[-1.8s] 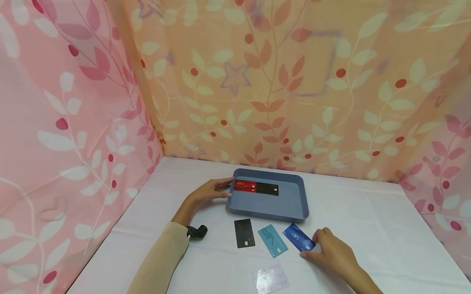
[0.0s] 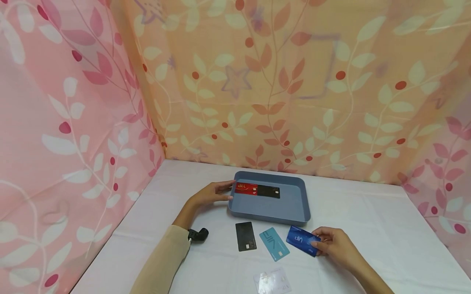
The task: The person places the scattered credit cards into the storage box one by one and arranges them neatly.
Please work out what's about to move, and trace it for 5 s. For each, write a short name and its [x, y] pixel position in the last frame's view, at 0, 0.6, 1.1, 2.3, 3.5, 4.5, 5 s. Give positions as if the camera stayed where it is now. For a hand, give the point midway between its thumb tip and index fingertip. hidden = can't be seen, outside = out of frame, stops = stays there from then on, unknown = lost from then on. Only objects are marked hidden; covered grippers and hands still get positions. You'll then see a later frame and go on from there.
dark blue VIP card: [303, 241] [301, 240] [302, 232] [304, 203] [298, 190] [288, 186] [285, 187]
right hand: [310, 243] [308, 240] [309, 230] [310, 199] [304, 186] [295, 182] [291, 183]

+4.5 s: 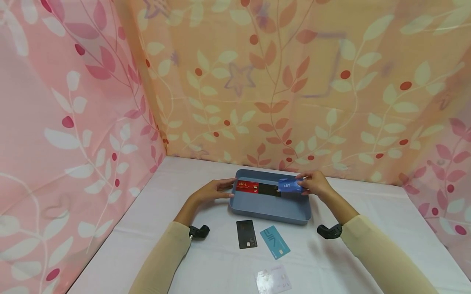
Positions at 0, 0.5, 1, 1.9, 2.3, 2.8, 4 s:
dark blue VIP card: [290, 185] [286, 186] [283, 188] stops
right hand: [297, 182] [292, 182] [289, 184] stops

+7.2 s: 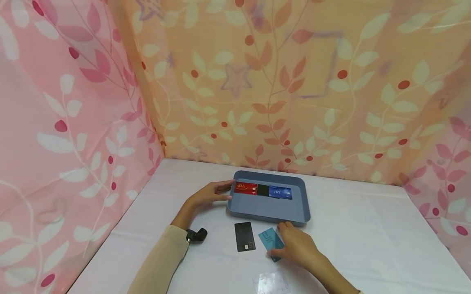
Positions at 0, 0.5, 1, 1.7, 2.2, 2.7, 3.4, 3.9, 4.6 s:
light teal VIP card: [272, 243] [271, 242] [271, 243] [271, 242] [273, 243] [274, 245] [272, 241] [273, 232] [274, 208]
right hand: [273, 244] [274, 248] [275, 248] [274, 248] [274, 248] [275, 247] [276, 242] [276, 232] [279, 206]

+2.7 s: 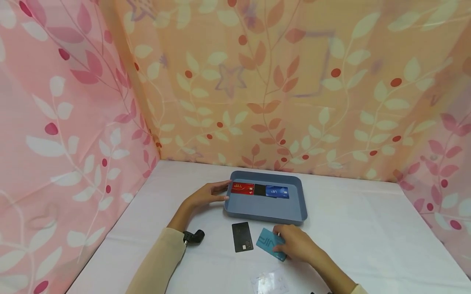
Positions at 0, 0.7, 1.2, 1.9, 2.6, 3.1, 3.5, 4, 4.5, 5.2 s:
light teal VIP card: [272, 244] [269, 241] [270, 232] [271, 207] [263, 201] [255, 199] [249, 197] [245, 198] [241, 200] [240, 200]
right hand: [272, 246] [274, 242] [273, 231] [276, 205] [270, 197] [262, 195] [258, 193] [252, 195] [250, 197] [250, 200]

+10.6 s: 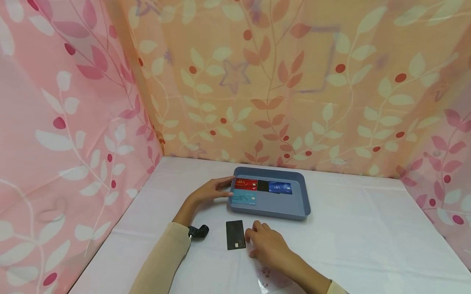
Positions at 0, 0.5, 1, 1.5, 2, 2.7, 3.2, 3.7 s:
right hand: [248, 252] [243, 245] [234, 242] [233, 239] [241, 243] [240, 240] [242, 233] [245, 228]

